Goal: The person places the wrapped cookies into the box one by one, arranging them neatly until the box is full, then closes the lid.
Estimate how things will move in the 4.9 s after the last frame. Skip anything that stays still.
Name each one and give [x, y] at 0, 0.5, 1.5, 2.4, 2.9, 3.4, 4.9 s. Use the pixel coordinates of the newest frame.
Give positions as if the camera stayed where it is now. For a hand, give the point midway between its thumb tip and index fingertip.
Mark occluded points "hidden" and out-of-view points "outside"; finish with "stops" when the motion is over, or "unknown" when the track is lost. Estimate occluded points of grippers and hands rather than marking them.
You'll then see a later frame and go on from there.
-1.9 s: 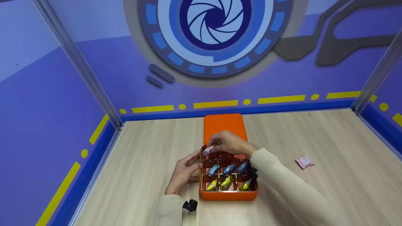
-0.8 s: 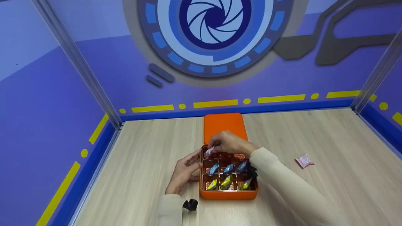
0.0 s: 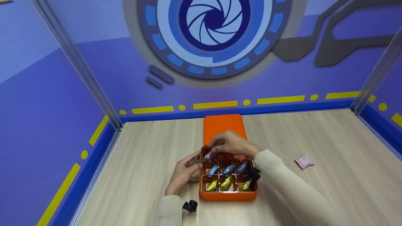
right hand: [213, 151] [220, 148] [240, 147] [256, 147] [265, 148] [273, 149] [303, 156]

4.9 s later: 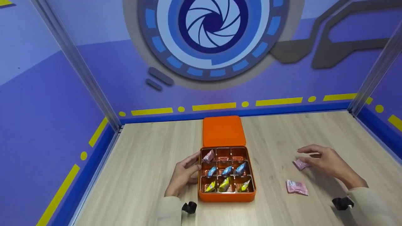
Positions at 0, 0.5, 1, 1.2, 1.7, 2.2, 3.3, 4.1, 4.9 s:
pink wrapped cookie: [301, 164] [301, 163] [301, 164] [301, 164] [299, 164] [300, 161] [296, 155] [281, 150] [264, 146]
right hand: [301, 157] [303, 164] [303, 167] [301, 167] [300, 166] [300, 163] [297, 158] [283, 153] [267, 149]

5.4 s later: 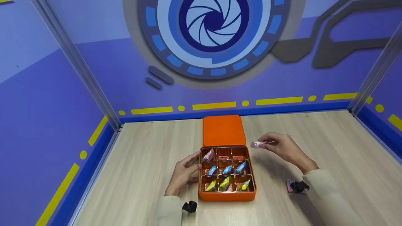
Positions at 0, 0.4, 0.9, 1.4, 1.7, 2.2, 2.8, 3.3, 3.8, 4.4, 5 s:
pink wrapped cookie: [258, 144] [254, 144] [246, 145] [238, 147] [234, 148] [228, 151] [223, 153] [223, 154] stops
right hand: [260, 147] [256, 146] [249, 147] [241, 148] [237, 149] [231, 151] [227, 154] [226, 155] [226, 156] [226, 156] [229, 156]

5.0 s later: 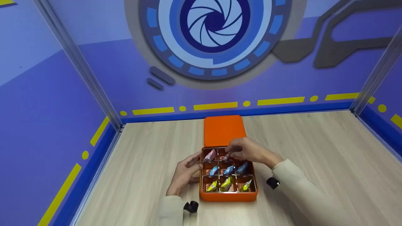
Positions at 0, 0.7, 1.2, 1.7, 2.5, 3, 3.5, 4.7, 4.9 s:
pink wrapped cookie: hidden hidden [297, 187] [297, 187] [297, 187] [297, 187] [297, 187] [293, 180] [292, 178]
right hand: [230, 156] [240, 156] [250, 159] [259, 162] [272, 164] [280, 172] [287, 181] [296, 181] [296, 181]

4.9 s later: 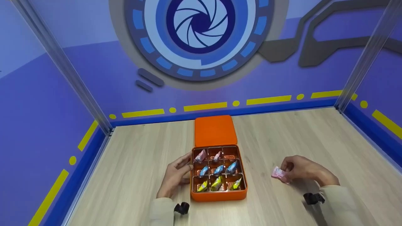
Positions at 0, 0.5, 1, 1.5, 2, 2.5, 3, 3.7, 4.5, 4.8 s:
pink wrapped cookie: [280, 175] [275, 166] [276, 165] [273, 160] [267, 154] [261, 150] [254, 146] [245, 145] [234, 148] [232, 150]
right hand: [285, 178] [278, 167] [277, 167] [274, 163] [269, 158] [263, 153] [256, 150] [245, 149] [235, 151] [233, 153]

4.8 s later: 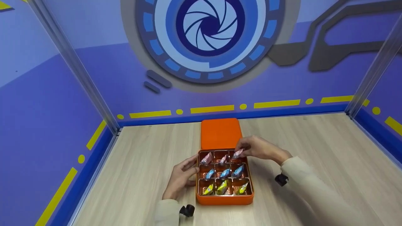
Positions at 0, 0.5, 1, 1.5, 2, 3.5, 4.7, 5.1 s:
left hand: [200, 163] [200, 163] [200, 163] [201, 163] [201, 163] [205, 136] [208, 140] [209, 138]
right hand: [240, 156] [239, 159] [239, 159] [239, 159] [237, 157] [237, 132] stops

